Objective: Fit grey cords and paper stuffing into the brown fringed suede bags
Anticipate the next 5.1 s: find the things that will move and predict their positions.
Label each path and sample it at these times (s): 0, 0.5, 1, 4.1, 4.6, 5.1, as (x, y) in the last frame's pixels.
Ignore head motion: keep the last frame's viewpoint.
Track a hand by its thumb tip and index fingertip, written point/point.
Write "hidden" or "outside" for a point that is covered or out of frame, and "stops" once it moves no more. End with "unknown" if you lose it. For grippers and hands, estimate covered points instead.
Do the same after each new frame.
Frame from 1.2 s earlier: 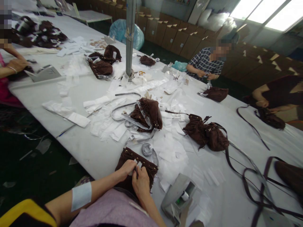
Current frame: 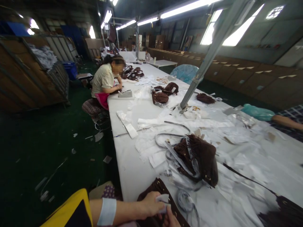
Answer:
brown fringed suede bag: (159, 203) (163, 225) (155, 215) (158, 198) outside outside
small white paper piece: (163, 199) (164, 211) (160, 208) hidden (165, 222) (167, 218)
left hand: (167, 203)/(166, 202) (164, 214)/(169, 210) (157, 210)/(164, 209) (159, 194)/(159, 188) (170, 224)/(163, 225) (168, 218)/(164, 222)

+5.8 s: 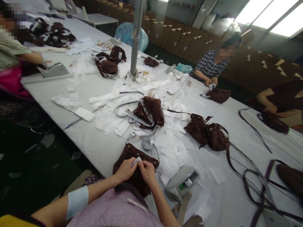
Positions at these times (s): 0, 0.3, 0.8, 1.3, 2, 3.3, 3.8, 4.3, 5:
brown fringed suede bag: (135, 168) (136, 167) (138, 167) (138, 168) (137, 168) (140, 172) (139, 172) (139, 173) (138, 168)
left hand: (137, 163)/(137, 165) (137, 165)/(138, 167) (140, 159)/(140, 162) (141, 160)/(139, 156) (138, 169)/(136, 159) (139, 167)/(136, 169) (139, 168)/(137, 169) (140, 167)/(137, 169) (140, 170)/(139, 172)
right hand: (139, 161)/(139, 168) (140, 160)/(141, 171) (142, 159)/(139, 166) (143, 166)/(143, 159) (141, 159)/(141, 167) (190, 199)/(181, 199) unknown

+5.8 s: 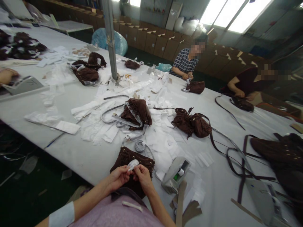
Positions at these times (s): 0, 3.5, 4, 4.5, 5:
brown fringed suede bag: (133, 169) (80, 70) stops
small white paper piece: (133, 165) (74, 74) stops
brown fringed suede bag: (141, 111) (143, 106) (147, 131) (149, 140) (145, 144)
brown fringed suede bag: (130, 117) (130, 117) (134, 137) (136, 137) (150, 131)
long grey cord: (109, 109) (109, 109) (115, 106) (116, 106) (127, 106)
left hand: (131, 169)/(130, 168) (113, 132)/(114, 139) (123, 131)/(120, 130) (136, 146)/(136, 144) (128, 108)/(129, 108)
right hand: (135, 165)/(135, 171) (148, 104)/(151, 103) unknown

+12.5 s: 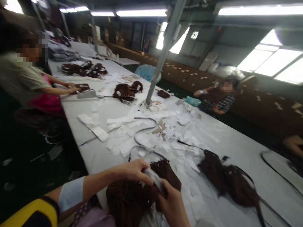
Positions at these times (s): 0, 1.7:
left hand: (152, 185)/(149, 181) (154, 186)/(150, 194)
right hand: (155, 189)/(155, 186) (147, 191)/(149, 202)

